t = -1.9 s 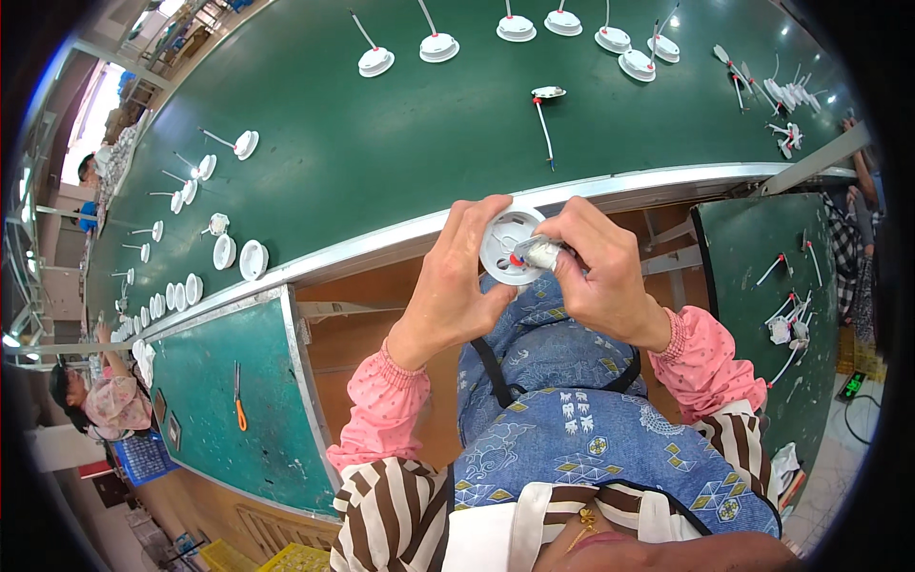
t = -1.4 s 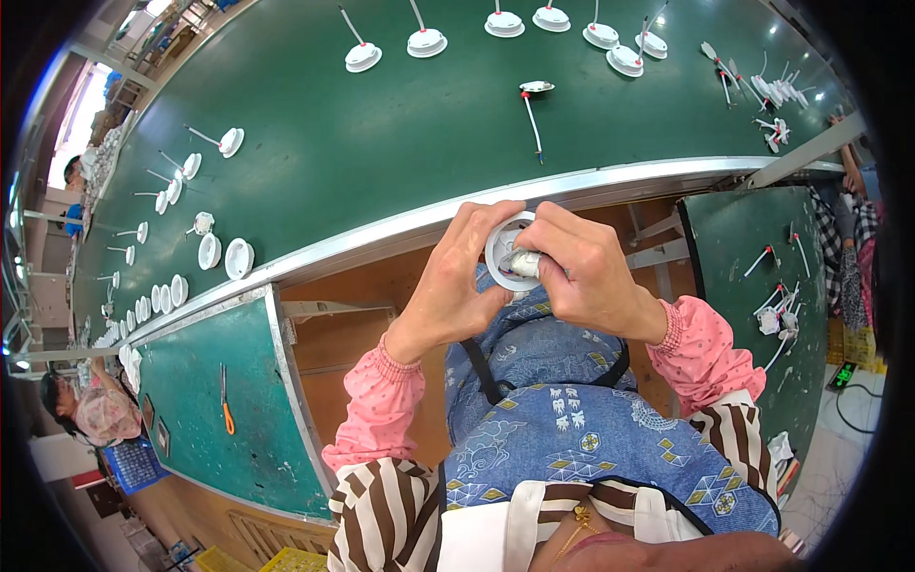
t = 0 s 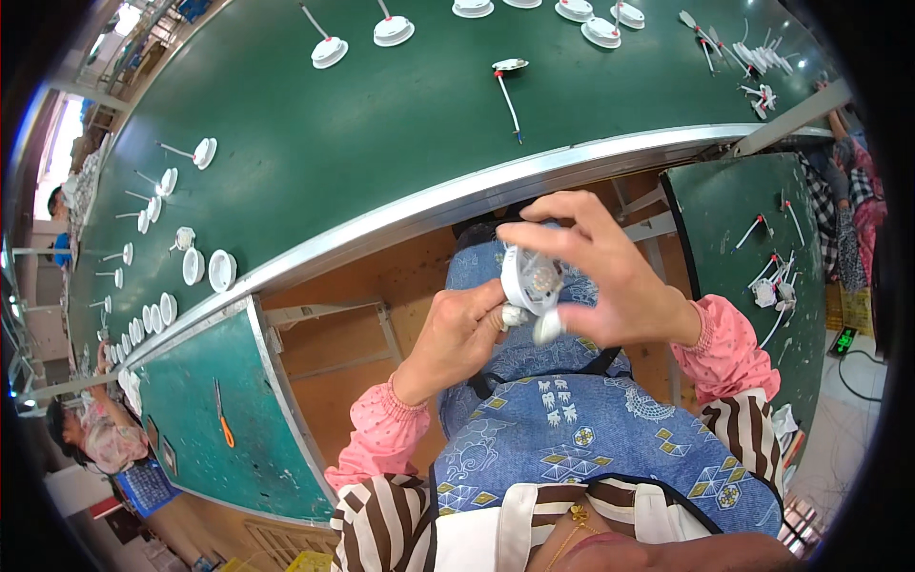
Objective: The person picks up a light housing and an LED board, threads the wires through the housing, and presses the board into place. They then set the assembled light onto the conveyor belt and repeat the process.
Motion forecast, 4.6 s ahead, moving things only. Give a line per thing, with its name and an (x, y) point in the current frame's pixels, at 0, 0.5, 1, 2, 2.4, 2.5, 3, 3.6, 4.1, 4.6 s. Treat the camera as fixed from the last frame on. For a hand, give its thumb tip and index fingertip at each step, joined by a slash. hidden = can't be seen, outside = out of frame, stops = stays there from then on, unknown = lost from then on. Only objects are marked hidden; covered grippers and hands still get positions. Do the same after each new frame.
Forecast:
white round light housing: (526, 279) (542, 310) (547, 317) (505, 286) (500, 283) (500, 285) (500, 293) (491, 273) (488, 283) (490, 280)
LED board with white wire: (539, 279) (557, 305) (541, 299) (509, 288) (503, 284) (501, 285) (500, 293) (491, 273) (488, 283) (490, 280)
left hand: (513, 306)/(524, 300) (506, 332)/(526, 327) (524, 338)/(538, 353) (506, 319)/(488, 269) (499, 299)/(485, 264) (496, 297)/(486, 266) (490, 293)/(489, 272) (477, 281)/(467, 252) (476, 282)/(479, 265) (473, 287)/(468, 249)
right hand: (554, 294)/(520, 250) (547, 339)/(519, 300) (545, 359)/(518, 312) (532, 304)/(495, 251) (533, 281)/(525, 271) (528, 279)/(526, 271) (523, 284)/(505, 260) (507, 265)/(504, 250) (500, 279)/(500, 270) (501, 268)/(497, 252)

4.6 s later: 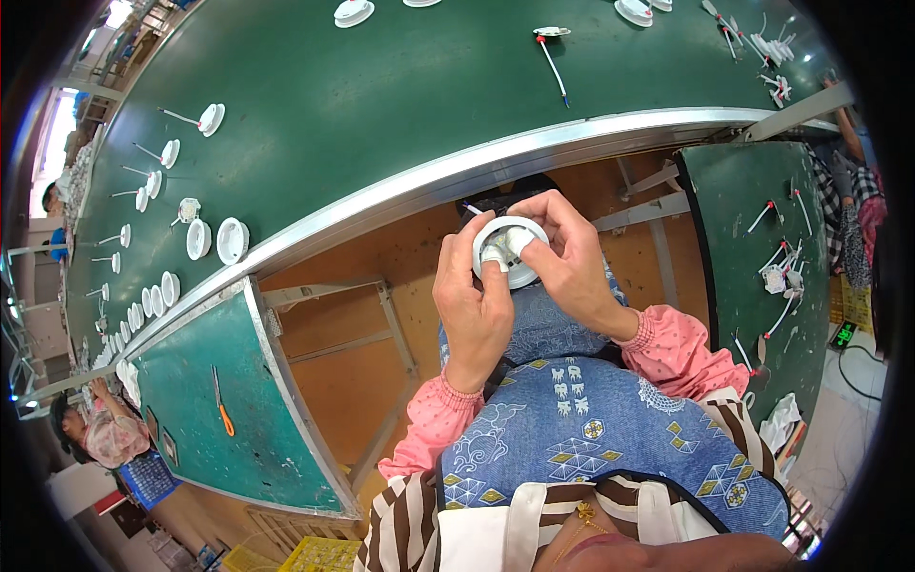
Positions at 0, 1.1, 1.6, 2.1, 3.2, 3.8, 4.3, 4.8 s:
white round light housing: (509, 252) (494, 269) (529, 251) (534, 252) (522, 255) (515, 244) (460, 244) (453, 245)
LED board with white wire: (509, 252) (496, 263) (535, 244) hidden hidden hidden (458, 240) (455, 241)
left hand: (491, 259)/(487, 219) (479, 264)/(481, 231) (467, 273)/(477, 230) (513, 269)/(517, 250) (467, 287)/(478, 286) (484, 254)/(475, 213) (416, 233)/(443, 212) (446, 248)/(429, 212)
right hand: (520, 239)/(516, 222) (503, 253)/(498, 243) (527, 239)/(517, 222) (531, 233)/(513, 215) (521, 233)/(505, 224) (524, 186)/(483, 205) (484, 248)/(457, 205) (470, 230)/(453, 205)

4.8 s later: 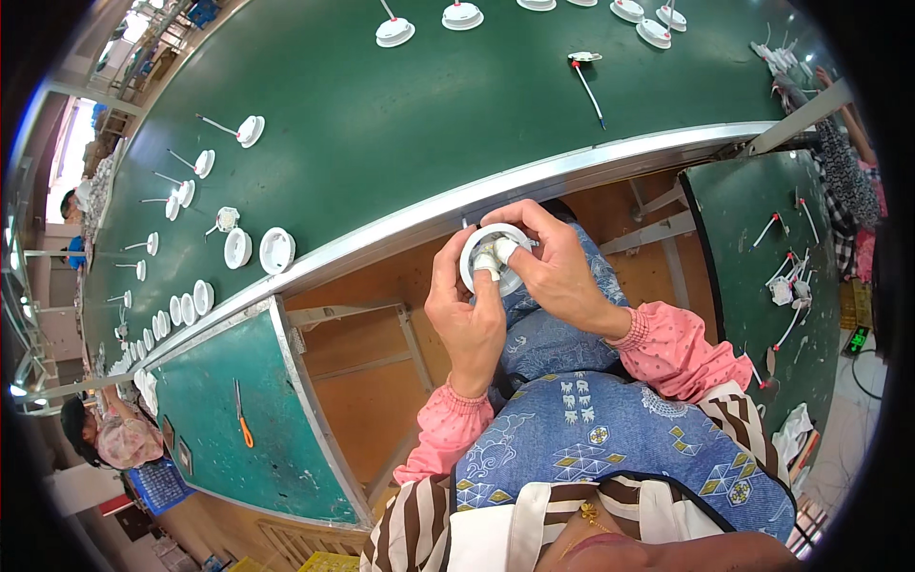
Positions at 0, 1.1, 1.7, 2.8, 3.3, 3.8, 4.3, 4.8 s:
white round light housing: (495, 259) (363, 73) (355, 62) stops
LED board with white wire: (583, 57) (592, 67) (575, 122) (588, 207) (633, 163) (614, 165) (624, 133) (576, 183)
white round light housing: (277, 250) (277, 250) (277, 250) (277, 250) (282, 239) (416, 148) (468, 142) (479, 174)
left hand: (485, 264)/(471, 231) (368, 79)/(364, 52) (560, 182)/(558, 150) (477, 259)/(483, 244) (319, 268)/(297, 233) (406, 198)/(355, 164) (480, 176)/(451, 117) (494, 210)/(458, 138)
right hand: (507, 248)/(493, 225) (598, 65)/(602, 56) (591, 127)/(576, 113) (600, 210)/(578, 195) (642, 170)/(618, 150) (627, 169)/(605, 150) (639, 137)/(619, 119) (561, 202)/(550, 174)

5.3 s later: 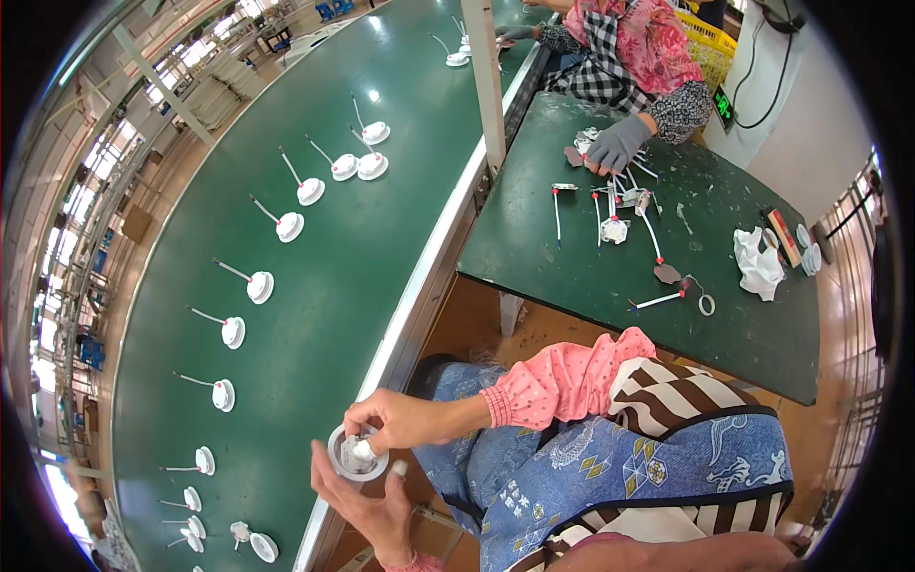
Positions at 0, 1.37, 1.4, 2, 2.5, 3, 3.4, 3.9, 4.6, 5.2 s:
LED board with white wire: (359, 450) (364, 412) (362, 417) (383, 427) (414, 356) (530, 238) (471, 320) (444, 389) (416, 429) (430, 434)
white round light housing: (357, 450) (360, 421) (359, 426) (379, 435) (408, 360) (518, 238) (467, 321) (446, 391) (414, 426) (429, 432)
white round light housing: (265, 546) (265, 546) (265, 546) (249, 487) (322, 299) (409, 146) stops
white round light housing: hidden (283, 563) (284, 559) (293, 478) (369, 311) (441, 167) stops
white round light housing: hidden outside outside (286, 503) (343, 334) (410, 181) stops
left hand: (386, 473)/(315, 453) outside outside (265, 485)/(248, 489) (320, 317)/(300, 312) (367, 179)/(348, 173) (424, 362)/(422, 327) (447, 429)/(445, 415) (450, 442)/(416, 429) (447, 455)/(429, 439)
right hand: (365, 458)/(359, 449) (362, 413)/(360, 406) (361, 417)/(359, 410) (386, 424)/(379, 422) (419, 353)/(413, 352) (535, 236)/(522, 232) (483, 322)/(472, 312) (455, 388)/(443, 384) (434, 423)/(418, 416) (444, 426)/(436, 419)

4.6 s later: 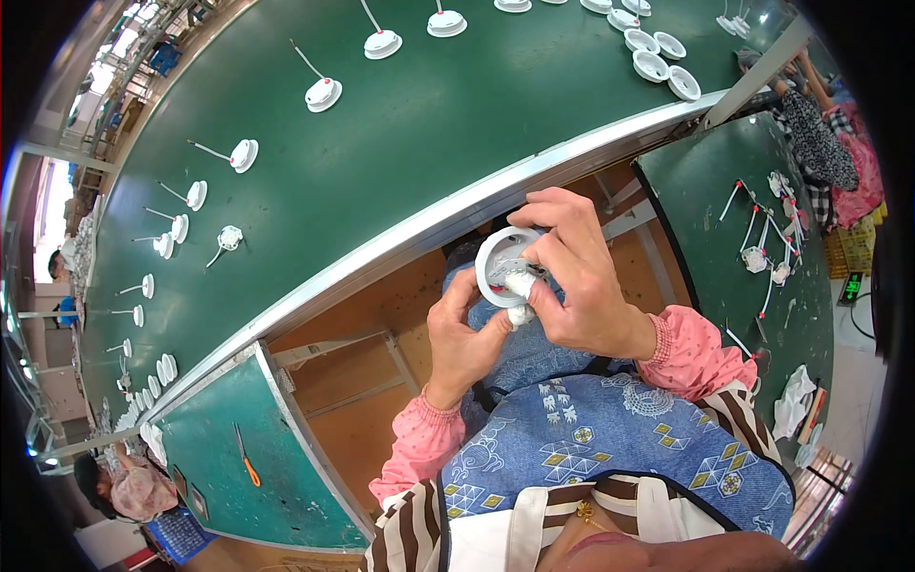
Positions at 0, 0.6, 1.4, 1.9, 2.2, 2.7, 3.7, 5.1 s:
LED board with white wire: (510, 272) (516, 287) (550, 311) (543, 301) (529, 301) (485, 304) (486, 306) (510, 296)
white round light housing: (512, 267) (520, 284) (533, 317) (532, 313) (517, 304) (475, 297) (480, 308) (503, 302)
left hand: (525, 311)/(501, 271) (511, 320)/(503, 290) (504, 339)/(516, 330) (505, 343)/(521, 337) (493, 334)/(500, 314) (487, 328)/(460, 284) (475, 307)/(468, 280) (467, 314)/(475, 299)
right hand: (539, 281)/(538, 263) (540, 291)/(545, 279) (541, 345)/(512, 306) (539, 347)/(506, 306) (520, 333)/(489, 282) (530, 305)/(497, 275) (504, 293)/(480, 272) (499, 292)/(483, 277)

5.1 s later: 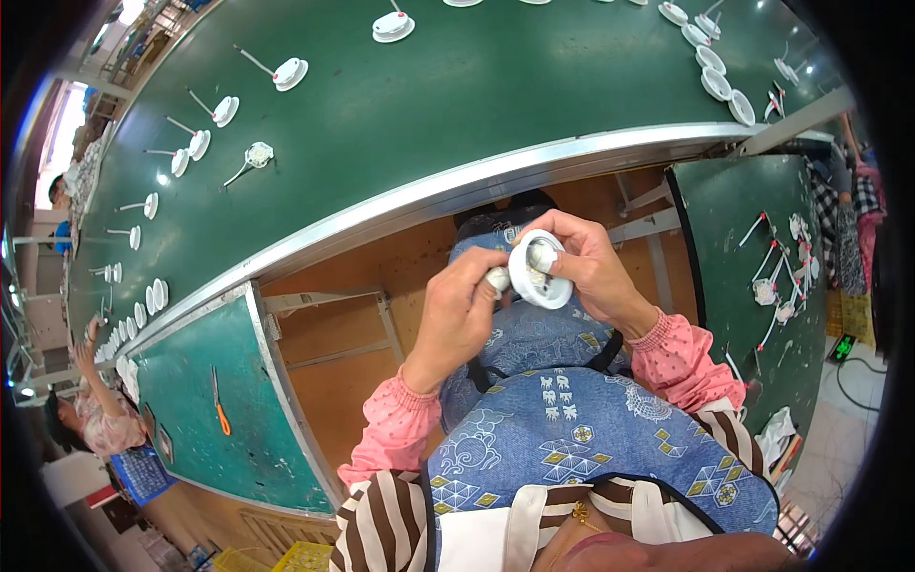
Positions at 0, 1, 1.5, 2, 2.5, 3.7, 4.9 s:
white round light housing: (540, 269) (540, 283) (551, 264) (536, 303) (373, 68) (374, 36) (374, 36)
LED board with white wire: (259, 154) (259, 154) (259, 154) (259, 154) (259, 154) (532, 240) (601, 251)
left hand: (495, 277)/(506, 263) (512, 292)/(527, 282) (452, 280)/(448, 239) (488, 253)/(506, 260) (340, 35)/(349, 41) (474, 258)/(479, 249) (505, 280)/(515, 282)
right hand: (534, 260)/(519, 242) (527, 260)/(521, 268) (547, 220)/(527, 248) (526, 251)/(508, 282) (550, 226)/(521, 218) (514, 229)/(492, 216) (579, 255)/(570, 251)

